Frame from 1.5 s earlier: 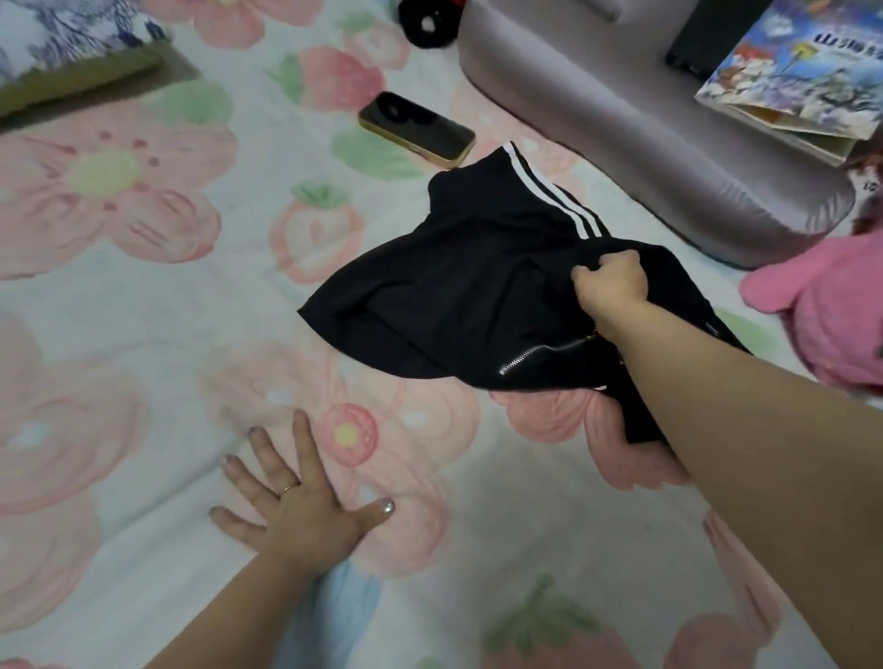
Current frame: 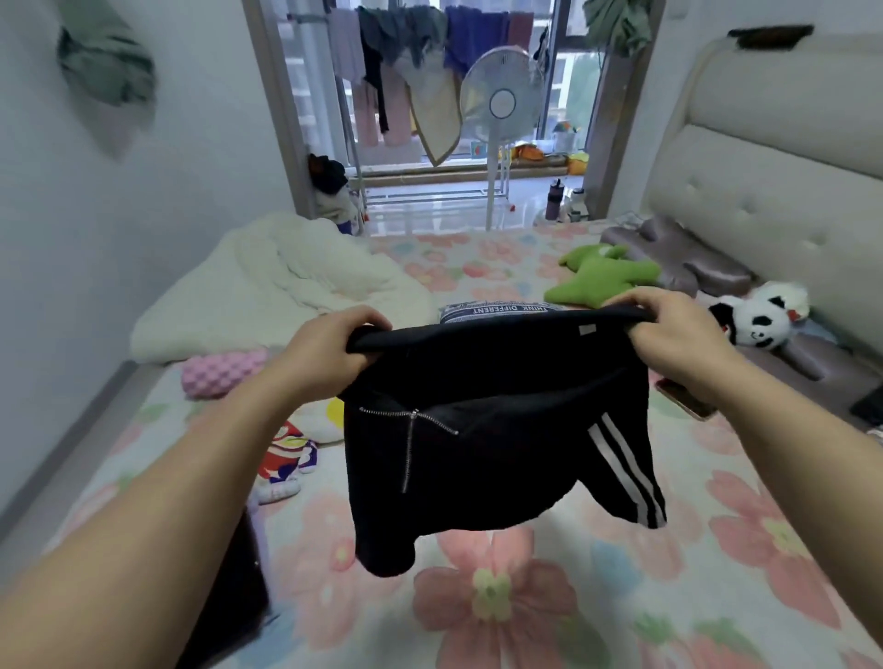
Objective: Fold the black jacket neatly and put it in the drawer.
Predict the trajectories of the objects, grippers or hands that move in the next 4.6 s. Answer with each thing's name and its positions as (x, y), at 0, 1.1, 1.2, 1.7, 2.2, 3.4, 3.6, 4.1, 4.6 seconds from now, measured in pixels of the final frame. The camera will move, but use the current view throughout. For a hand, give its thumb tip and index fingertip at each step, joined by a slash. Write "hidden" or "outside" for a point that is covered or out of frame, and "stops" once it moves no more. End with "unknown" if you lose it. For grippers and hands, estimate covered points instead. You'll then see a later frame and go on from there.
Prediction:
black zip jacket with white stripes: (497, 421) (657, 447) (647, 462) (669, 382) (650, 500) (507, 592) (506, 587) (509, 582) (506, 539)
left hand: (366, 354)/(392, 329) (586, 328)/(593, 321) (624, 324)/(618, 314) (671, 260)/(779, 173) (543, 412)/(546, 451) (425, 588)/(375, 580) (440, 622)/(389, 601) (435, 643)/(432, 601) (451, 565)/(427, 549)
right hand: (633, 328)/(598, 312) (732, 403)/(758, 411) (670, 498)/(697, 495) (727, 469)/(782, 400) (827, 406)/(802, 406) (588, 643)/(618, 660) (596, 656)/outside outside (603, 589)/(630, 601)

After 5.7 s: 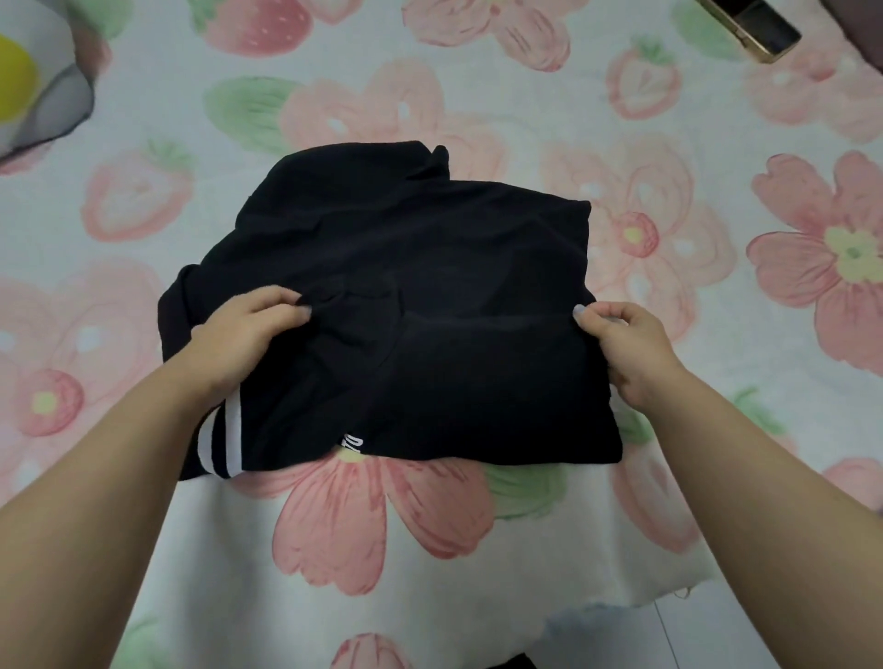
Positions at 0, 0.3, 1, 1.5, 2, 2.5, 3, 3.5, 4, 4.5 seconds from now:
black zip jacket with white stripes: (407, 314) (407, 313) (420, 379) (429, 385) (414, 369) (432, 408) (404, 414) (364, 409) (366, 388) (356, 446)
left hand: (317, 303)/(317, 316) (286, 294)/(246, 301) (267, 519)/(231, 556) (321, 216)/(292, 223) (307, 224)/(304, 199) (241, 428)/(298, 412) (327, 422)/(244, 392) (151, 356)/(37, 323) (429, 510)/(327, 482) (185, 440)/(108, 412)
right hand: (570, 308)/(581, 310) (588, 320)/(607, 329) (629, 469)/(651, 482) (536, 238)/(556, 204) (549, 226)/(562, 209) (648, 328)/(626, 322) (427, 352)/(424, 292) (427, 360)/(429, 343) (503, 428)/(529, 434) (439, 354)/(460, 324)

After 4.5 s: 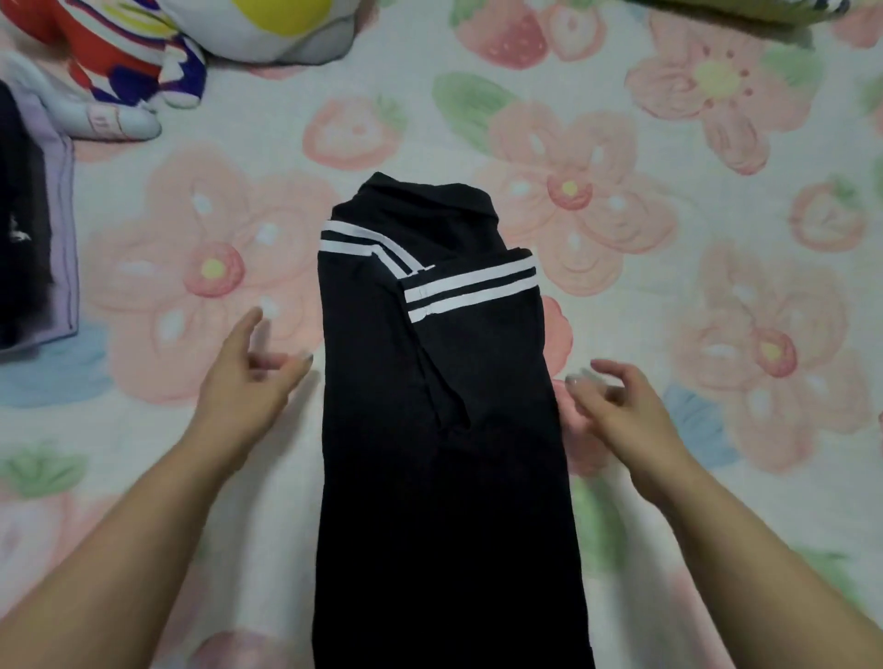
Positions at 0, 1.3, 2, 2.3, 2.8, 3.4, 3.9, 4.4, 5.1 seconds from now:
black zip jacket with white stripes: (441, 428) (483, 378) (474, 383) (483, 382) (480, 382) (482, 360) (474, 361) (467, 370) (458, 372)
left hand: (312, 353)/(260, 300) (403, 207)/(394, 168) (357, 335)/(364, 351) (405, 186)/(418, 165) (402, 234)/(367, 198) (474, 589)/(435, 493) (342, 553)/(356, 523) (424, 571)/(442, 503) (448, 536)/(399, 517)
right hand: (562, 378)/(582, 361) (555, 222)/(575, 205) (487, 202)/(490, 213) (477, 255)/(466, 273) (513, 209)/(516, 236) (502, 578)/(536, 527) (591, 603)/(591, 553) (540, 581)/(541, 538) (541, 524)/(553, 527)

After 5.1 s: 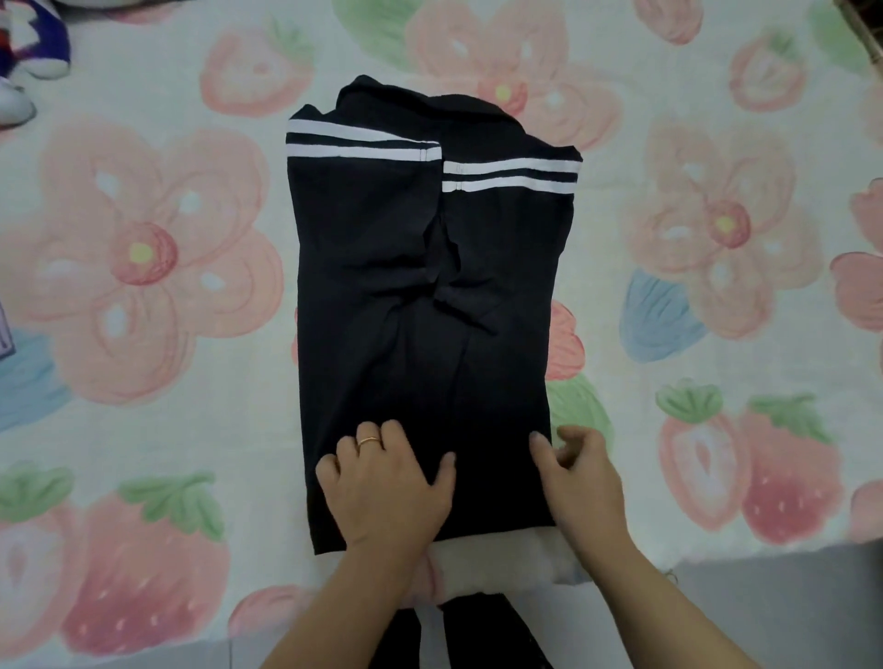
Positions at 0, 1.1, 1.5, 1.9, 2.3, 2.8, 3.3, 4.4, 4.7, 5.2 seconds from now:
black zip jacket with white stripes: (428, 310) (468, 290) (466, 284) (471, 289) (472, 301) (477, 295) (477, 294) (464, 306) (466, 311) (448, 305)
left hand: (447, 462)/(398, 456) (331, 85)/(334, 88) (477, 417)/(441, 369) (367, 252)/(339, 199) (449, 165)/(434, 135) (444, 148)/(440, 133) (393, 159)/(344, 153) (538, 247)/(523, 235) (495, 250)/(512, 249) (434, 447)/(423, 396)
right hand: (533, 432)/(545, 432) (608, 108)/(620, 90) (488, 391)/(513, 370) (476, 423)/(489, 445) (459, 431)/(456, 434) (462, 454)/(458, 491) (403, 472)/(408, 457) (520, 465)/(513, 487) (571, 502)/(552, 502) (468, 429)/(473, 377)

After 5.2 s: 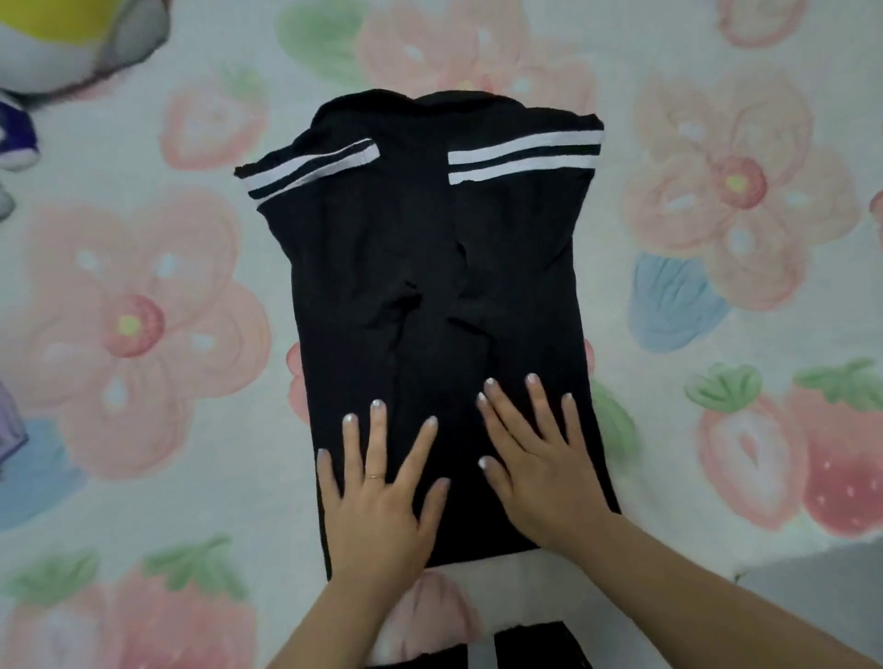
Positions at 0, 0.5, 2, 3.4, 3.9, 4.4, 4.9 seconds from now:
black zip jacket with white stripes: (441, 324) (437, 321) (406, 258) (386, 353) (392, 353) (391, 346) (383, 346)
left hand: (447, 478)/(430, 423) (348, 384)/(323, 315) (468, 273)/(451, 241) (233, 419)/(238, 456) (182, 396)/(195, 399) (228, 328)/(237, 320) (271, 471)/(274, 456)
right hand: (481, 453)/(481, 396) (554, 357)/(537, 376) (537, 309)/(545, 256) (530, 369)/(551, 376) (559, 319)/(553, 316) (521, 290)/(513, 291) (511, 417)/(522, 393)

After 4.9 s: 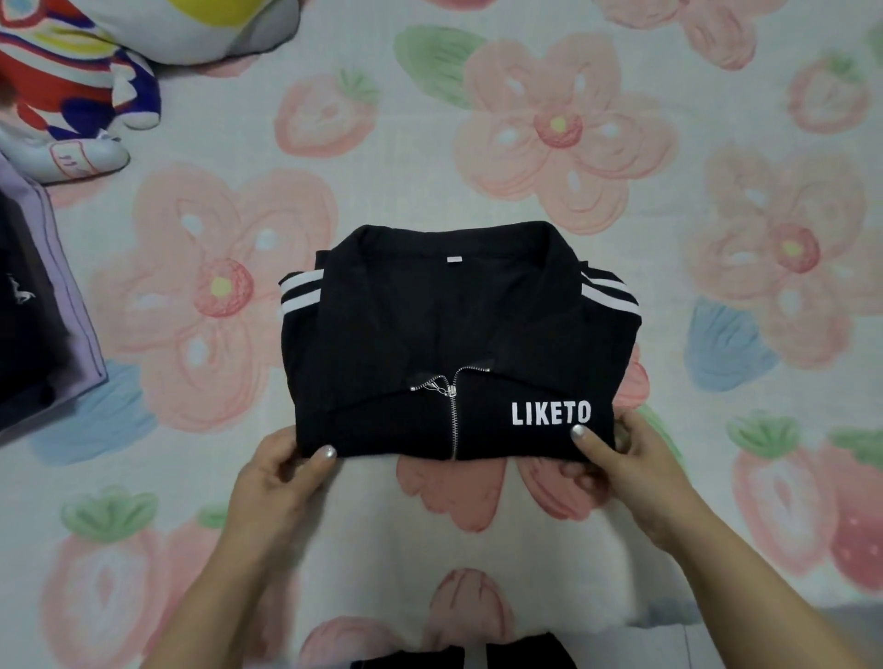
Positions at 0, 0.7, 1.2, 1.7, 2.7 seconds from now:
black zip jacket with white stripes: (455, 345) (459, 366) (399, 414) outside outside
left hand: (333, 446)/(338, 432) (311, 447)/(282, 471) (279, 399)/(242, 364) outside outside
right hand: (568, 430)/(578, 409) (612, 445)/(616, 447) (506, 384)/(522, 343) outside outside/(79, 206)

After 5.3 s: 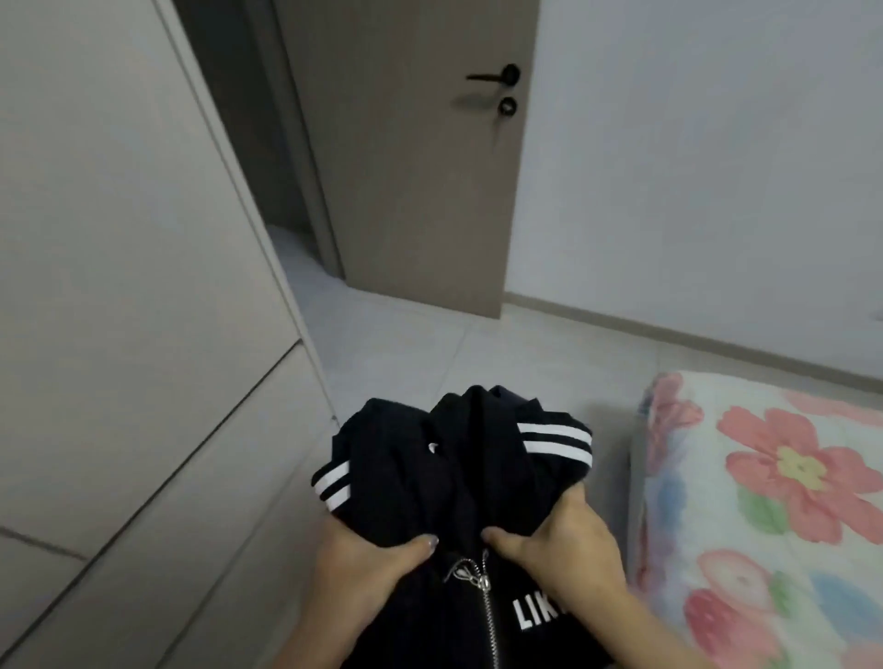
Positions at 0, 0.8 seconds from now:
black zip jacket with white stripes: (455, 517) outside
stack of folded black and lilac clothes: (490, 400) (209, 610)
left hand: (441, 542)/(387, 482) outside
right hand: (476, 529)/(540, 475) outside/(282, 601)

